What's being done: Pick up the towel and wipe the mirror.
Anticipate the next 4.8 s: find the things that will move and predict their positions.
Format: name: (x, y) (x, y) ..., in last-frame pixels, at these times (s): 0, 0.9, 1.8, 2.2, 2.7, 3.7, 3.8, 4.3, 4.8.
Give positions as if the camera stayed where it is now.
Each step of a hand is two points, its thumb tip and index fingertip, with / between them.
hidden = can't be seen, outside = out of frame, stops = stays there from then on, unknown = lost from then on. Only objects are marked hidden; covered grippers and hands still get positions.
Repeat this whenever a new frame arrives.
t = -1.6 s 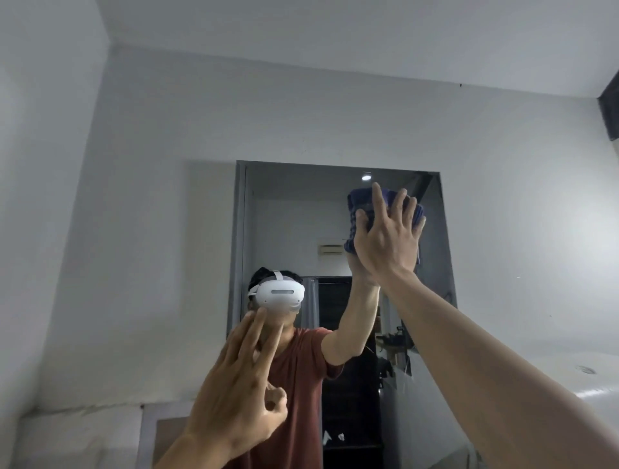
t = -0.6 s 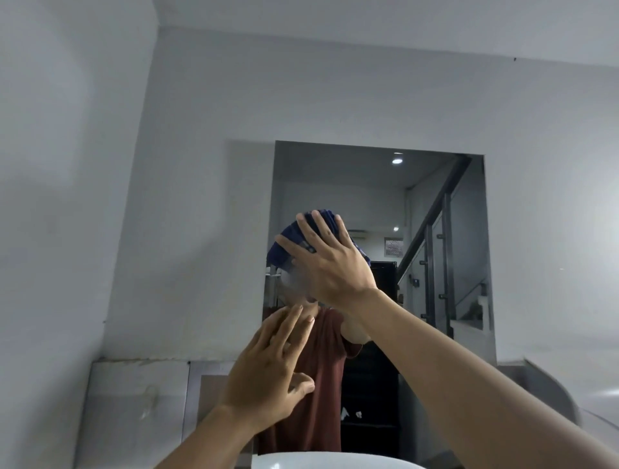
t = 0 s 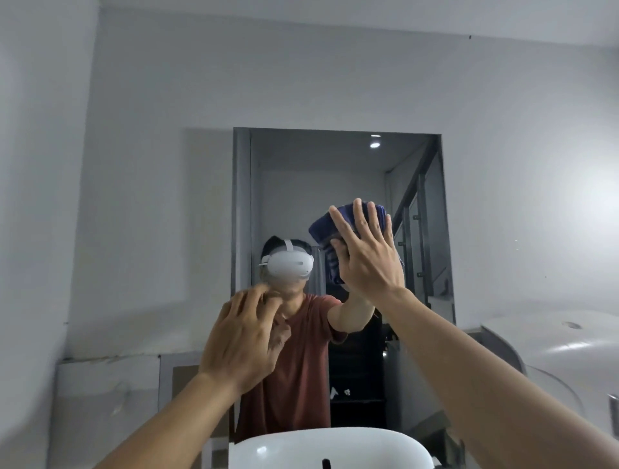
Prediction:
dark blue plaid towel: (352, 240) (416, 253) (336, 289) (275, 306) (280, 350) (410, 299) (423, 307) (427, 369) (379, 354)
left hand: (287, 329)/(278, 304) (294, 273)/(292, 219) (279, 237)/(280, 196) (277, 237)/(279, 197) (270, 242)/(271, 205) (283, 321)/(282, 275) (284, 321)/(282, 275) (278, 304)/(277, 255) (273, 288)/(277, 251)
right hand: (339, 237)/(339, 206) (403, 247)/(417, 219) (315, 290)/(328, 255) (257, 316)/(258, 278) (264, 369)/(255, 329) (394, 298)/(408, 263) (405, 303)/(423, 271) (411, 364)/(433, 330) (363, 349)/(376, 318)

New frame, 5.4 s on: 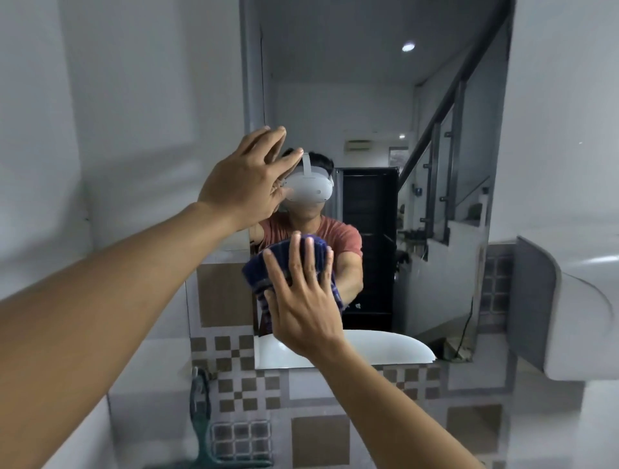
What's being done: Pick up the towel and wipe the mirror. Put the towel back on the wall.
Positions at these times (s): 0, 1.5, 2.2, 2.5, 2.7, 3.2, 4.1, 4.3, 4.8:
dark blue plaid towel: (292, 278) (446, 337) (360, 344) (315, 348) (296, 355) (262, 390) (170, 354) (149, 330) (139, 272)
left hand: (286, 191)/(293, 148) (293, 239)/(293, 191) (295, 235)/(292, 192) (293, 236)/(291, 192) (292, 237)/(291, 192) (288, 237)/(291, 204) (151, 308)/(146, 323) (133, 285)/(132, 292) (118, 236)/(104, 225)
right hand: (272, 289)/(273, 250) (435, 335)/(457, 307) (347, 352)/(348, 320) (303, 359)/(291, 331) (286, 372)/(266, 344) (255, 402)/(233, 383) (219, 311)/(199, 298) (180, 322)/(184, 256) (177, 268)/(154, 236)

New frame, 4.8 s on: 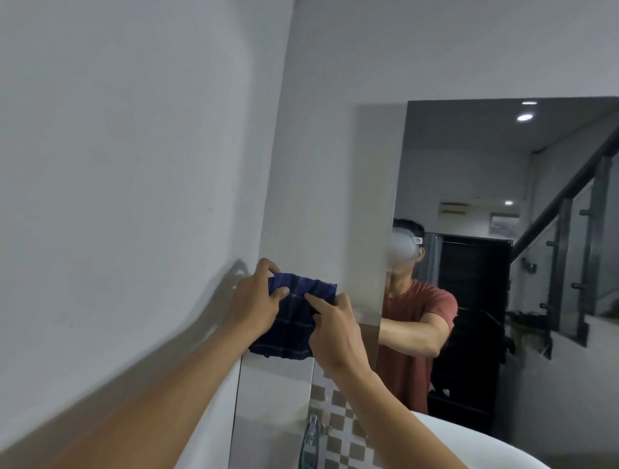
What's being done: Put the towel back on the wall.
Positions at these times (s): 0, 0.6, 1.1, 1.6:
dark blue plaid towel: (294, 316) (287, 331) (287, 339) (291, 339)
left hand: (285, 284)/(278, 274) (269, 301)/(277, 299) (276, 313)/(291, 294) (276, 318)/(289, 303)
right hand: (324, 320)/(308, 288) (304, 328)/(298, 319) (302, 335)/(294, 309) (300, 335)/(296, 310)

